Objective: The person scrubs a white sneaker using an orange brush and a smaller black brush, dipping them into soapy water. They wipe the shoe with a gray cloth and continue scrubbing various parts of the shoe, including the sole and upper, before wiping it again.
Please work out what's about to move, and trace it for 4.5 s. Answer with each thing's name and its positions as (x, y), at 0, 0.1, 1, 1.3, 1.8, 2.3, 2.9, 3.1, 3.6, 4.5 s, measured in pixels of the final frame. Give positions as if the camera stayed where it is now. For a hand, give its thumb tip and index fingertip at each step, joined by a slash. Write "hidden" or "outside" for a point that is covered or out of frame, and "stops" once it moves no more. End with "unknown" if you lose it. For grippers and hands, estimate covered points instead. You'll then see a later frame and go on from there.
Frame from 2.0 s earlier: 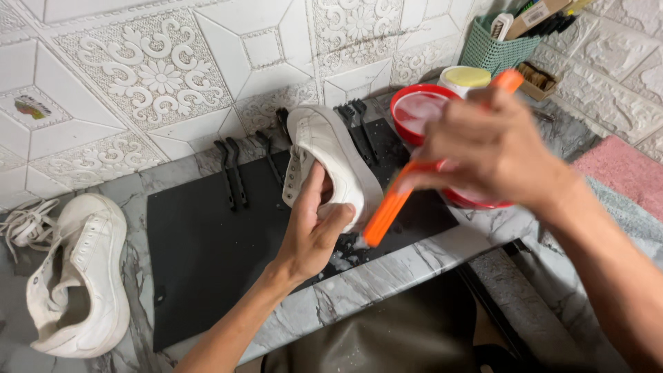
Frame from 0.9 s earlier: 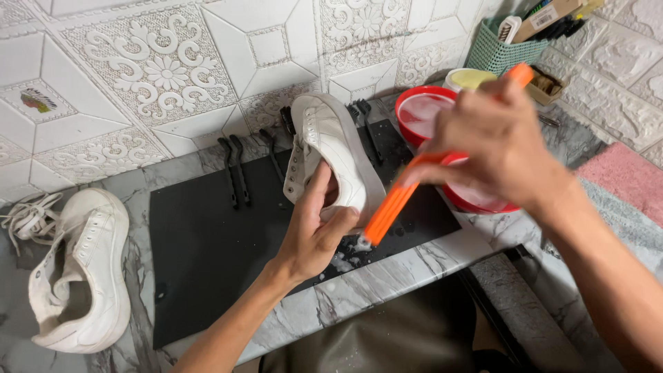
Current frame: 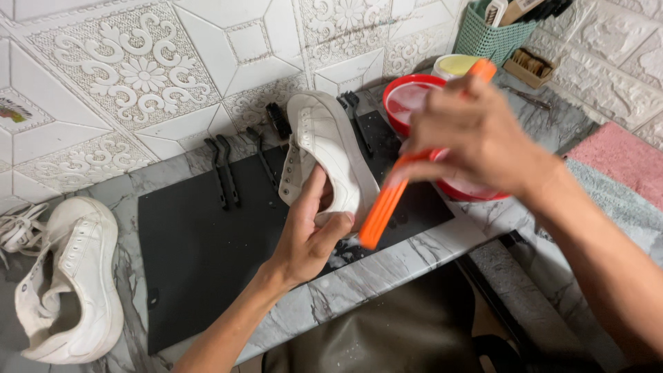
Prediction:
white sneaker: (329, 157) (328, 152) (326, 157) (325, 154) (324, 154) (320, 152) (243, 119) (226, 112) (216, 109) (232, 122)
orange brush: (420, 155) (423, 156) (425, 140) (436, 125) (437, 125) (438, 103) (364, 134) (344, 147) (338, 155) (338, 155)
small black brush: (229, 170) (229, 170) (229, 170) (229, 170) (229, 170) (229, 170) hidden hidden hidden (336, 176)
left hand: (353, 210)/(343, 151) (354, 213)/(339, 148) (346, 208)/(338, 151) (347, 209)/(333, 145) (346, 210)/(341, 155) (334, 204)/(332, 141) (266, 167)/(241, 99) (248, 159)/(222, 90) (229, 152)/(200, 83) (252, 166)/(248, 117)
right hand: (399, 197)/(406, 161) (397, 192)/(409, 157) (398, 171)/(413, 135) (409, 156)/(429, 121) (407, 153)/(430, 123) (402, 122)/(427, 94) (363, 143)/(371, 134) (345, 150)/(353, 148) (251, 176)/(267, 183) (390, 184)/(386, 172)

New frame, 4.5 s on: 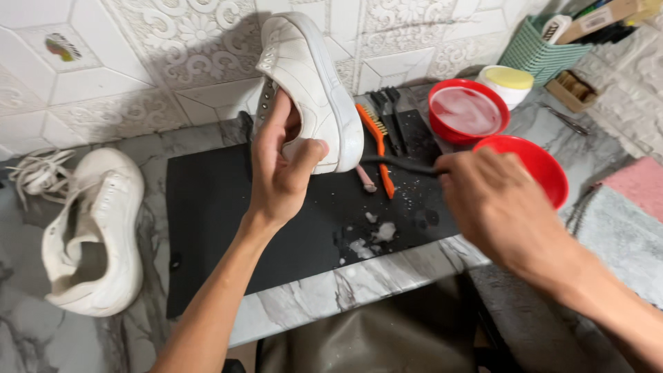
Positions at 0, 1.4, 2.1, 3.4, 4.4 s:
white sneaker: (309, 93) (400, 153) (403, 152) (346, 110) (207, 94)
small black brush: (406, 165) (545, 178) (509, 209) (469, 102) hidden
left hand: (320, 141)/(324, 91) (409, 214)/(417, 157) (411, 222)/(425, 174) (354, 164)/(346, 99) (229, 152)/(190, 84)
right hand: (444, 183)/(440, 170) (475, 211)/(479, 181) (434, 237)/(456, 218) (456, 131)/(454, 125) (274, 131)/(283, 136)

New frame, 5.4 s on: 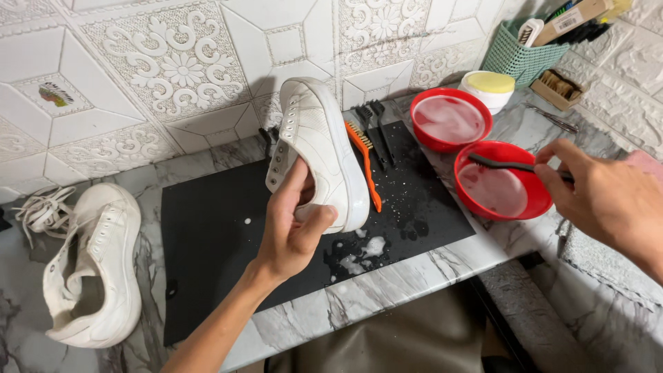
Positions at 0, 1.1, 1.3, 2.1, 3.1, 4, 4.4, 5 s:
white sneaker: (319, 153) (368, 176) (362, 175) (361, 175) (366, 179) (361, 176) (361, 179) (310, 147)
small black brush: (518, 167) (430, 243) (434, 237) (436, 231) (435, 235) (472, 175) (430, 242) (424, 150)
left hand: (331, 205)/(336, 161) (381, 243)/(395, 188) (375, 237)/(383, 180) (375, 237)/(379, 176) (379, 241)/(386, 182) (367, 226)/(368, 171) (367, 228)/(371, 177) (314, 193)/(301, 127)
right hand: (540, 168)/(547, 160) (404, 253)/(425, 230) (409, 255)/(432, 229) (409, 248)/(439, 215) (401, 251)/(442, 227) (446, 182)/(483, 167) (392, 253)/(431, 228) (434, 170)/(431, 159)

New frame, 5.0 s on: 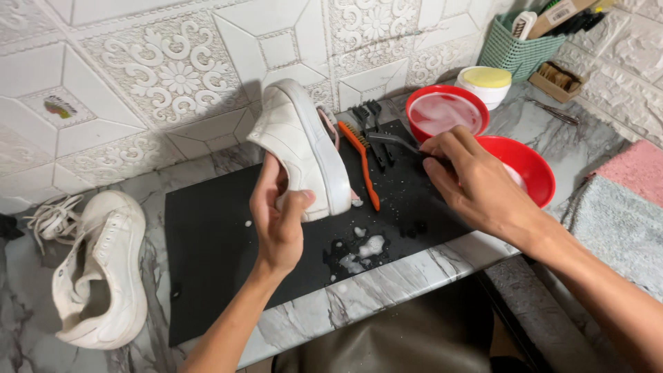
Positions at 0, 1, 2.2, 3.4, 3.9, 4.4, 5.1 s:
white sneaker: (301, 148) (215, 120) (287, 140) (344, 191) (339, 184) (347, 162) (358, 166)
orange brush: (363, 164) (363, 164) (539, 182) (467, 206) (458, 206) (471, 234) (463, 233)
small black brush: (409, 146) (258, 175) stops
left hand: (307, 192)/(292, 128) (241, 152)/(198, 104) (309, 191)/(279, 121) (373, 225)/(346, 157) (369, 232)/(344, 165) (377, 184)/(334, 118) (414, 179)/(394, 184)
right hand: (428, 166)/(425, 155) (296, 134)/(309, 136) (560, 181)/(570, 179) (411, 170)/(439, 204) (405, 179)/(433, 209) (397, 243)/(407, 141) (395, 219)/(392, 137)

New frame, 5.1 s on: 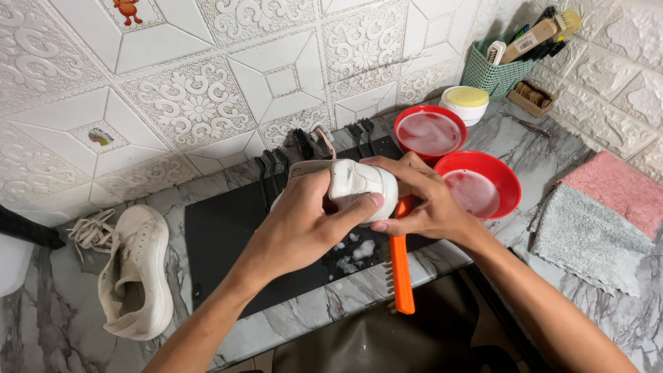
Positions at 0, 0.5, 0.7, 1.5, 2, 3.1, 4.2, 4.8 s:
white sneaker: (342, 189) (321, 199) (328, 203) (337, 211) (335, 207) (339, 213) stops
orange brush: (399, 243) (423, 204) (437, 200) (416, 228) (418, 221) (440, 203) (426, 235) (447, 201)
left hand: (379, 201)/(368, 204) (369, 208)/(337, 219) (373, 214)/(340, 225) (376, 234)/(358, 232) (370, 231)/(356, 228) (367, 236)/(358, 233) (363, 241)/(348, 243) (362, 240)/(343, 244)
right hand: (375, 230)/(371, 163) (400, 225)/(417, 200) (414, 223)/(443, 192) (384, 252)/(417, 222) (390, 247)/(417, 219) (418, 213)/(451, 197) (406, 215)/(429, 228) (440, 171)/(461, 200)

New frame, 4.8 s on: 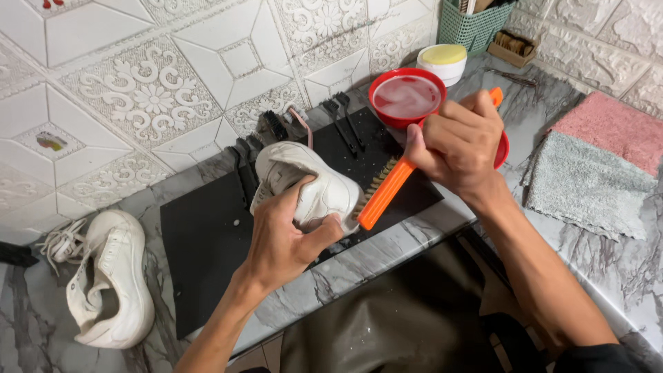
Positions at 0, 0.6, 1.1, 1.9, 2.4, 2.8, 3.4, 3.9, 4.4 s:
white sneaker: (308, 186) (305, 183) (305, 175) (286, 175) (295, 174) (302, 182) (320, 199) (316, 196) (316, 205)
orange brush: (423, 157) (395, 193) (407, 183) (445, 82) (429, 90) (447, 82) (482, 150) (501, 118) (400, 137)
left hand: (334, 212)/(314, 219) (333, 207)/(318, 206) (335, 201)/(318, 195) (319, 202)/(302, 184) (310, 177)/(306, 165) (309, 175)/(307, 188) (360, 178)/(322, 190) (350, 171)/(320, 186) (352, 181)/(335, 201)
right hand: (410, 124)/(438, 155) (373, 171)/(398, 193) (393, 151)/(416, 180) (452, 51)/(461, 74) (429, 95)/(432, 90) (451, 88)/(451, 84) (497, 159)/(493, 145) (524, 134)/(511, 114) (387, 108)/(407, 131)

